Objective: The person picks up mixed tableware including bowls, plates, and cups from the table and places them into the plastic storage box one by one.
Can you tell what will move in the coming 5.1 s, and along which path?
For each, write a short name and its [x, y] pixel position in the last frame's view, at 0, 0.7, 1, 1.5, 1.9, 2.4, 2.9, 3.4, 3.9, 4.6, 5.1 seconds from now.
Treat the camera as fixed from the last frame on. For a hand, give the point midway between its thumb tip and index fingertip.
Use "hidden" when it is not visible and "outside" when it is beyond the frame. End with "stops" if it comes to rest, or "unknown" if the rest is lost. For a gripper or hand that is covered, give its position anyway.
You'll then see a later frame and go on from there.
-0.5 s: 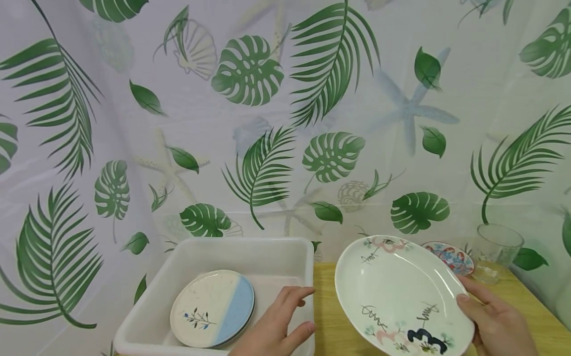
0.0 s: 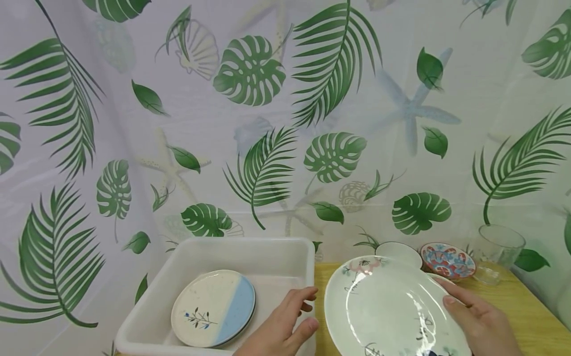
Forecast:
white plate with pink and navy flowers: [397, 316] [389, 326] [389, 327] [386, 323] [377, 319] [360, 316] [341, 316] [330, 312] [314, 301] [289, 273] [269, 258]
left hand: [325, 291] [338, 297] [340, 298] [332, 294] [326, 289] [315, 288] [302, 285] [293, 280] [277, 270] [258, 256] [242, 251]
right hand: [430, 276] [419, 278] [419, 278] [418, 277] [413, 276] [403, 281] [387, 288] [381, 286] [376, 289] [348, 307] [339, 306]

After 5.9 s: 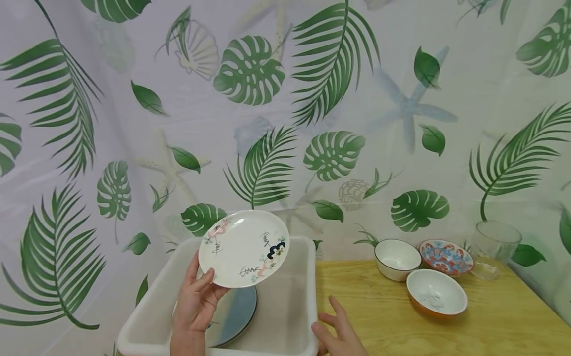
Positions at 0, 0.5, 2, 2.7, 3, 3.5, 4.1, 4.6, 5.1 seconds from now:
white plate with pink and navy flowers: [244, 248] [230, 250] [219, 269] [217, 283] [215, 293] [214, 297] [215, 300] [216, 303] [216, 305]
left hand: [223, 250] [213, 252] [200, 254] [208, 253] [213, 259] [214, 262] [217, 265] [216, 269] [215, 271]
right hand: [328, 297] [318, 300] stops

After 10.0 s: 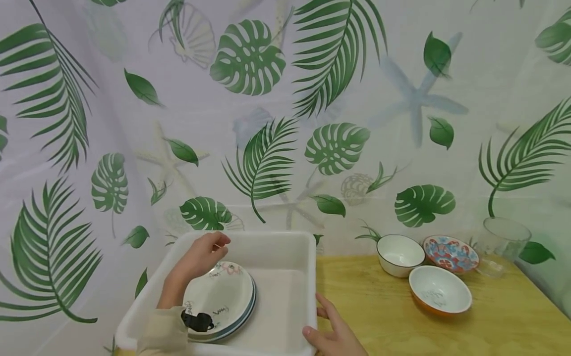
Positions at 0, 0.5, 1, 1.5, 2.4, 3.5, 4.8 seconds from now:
left hand: [242, 239] [247, 248] [254, 263] [271, 278] [297, 293] [304, 297] [320, 311]
right hand: [317, 298] [315, 296] [314, 295] [313, 296] [312, 296] [317, 294] [363, 269]

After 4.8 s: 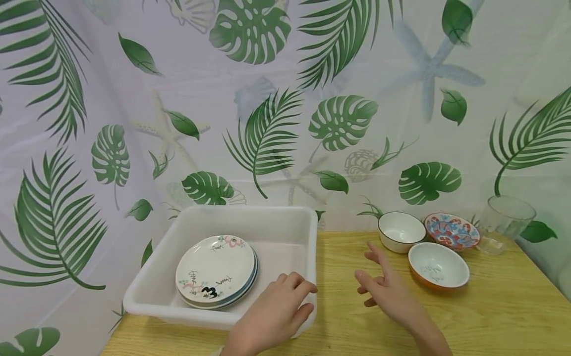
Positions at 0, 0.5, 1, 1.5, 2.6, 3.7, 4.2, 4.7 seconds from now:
orange bowl with white inside: [438, 267] [438, 267] [438, 267] [438, 267] [438, 267] [445, 264] [449, 255] [442, 247]
left hand: [321, 287] [321, 289] [323, 290] [323, 290] [322, 291] [321, 288] [322, 278] [324, 269]
right hand: [364, 248] [427, 237] [461, 240] [466, 252] [448, 259] [454, 258] [460, 249] [454, 238]

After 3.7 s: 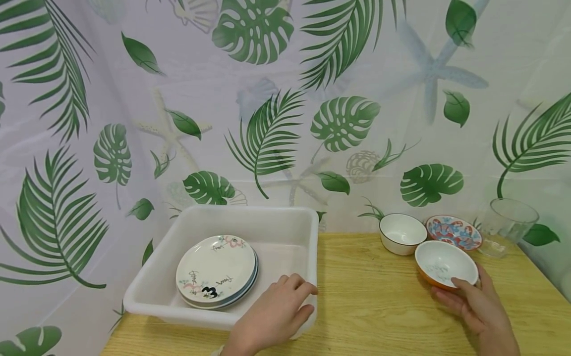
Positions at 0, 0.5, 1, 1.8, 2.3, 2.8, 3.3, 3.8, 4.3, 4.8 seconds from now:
orange bowl with white inside: [446, 266] [451, 257] [444, 250] [398, 257] [370, 284] [355, 284] [343, 278] [328, 276] [309, 262] [292, 242]
left hand: [321, 289] [323, 279] [325, 270] [327, 265] [340, 272] [333, 261] [328, 255] [320, 242] [308, 231] [292, 219]
right hand: [456, 261] [462, 251] [455, 241] [417, 241] [386, 256] [373, 257] [364, 258] [352, 261] [341, 259] [321, 272]

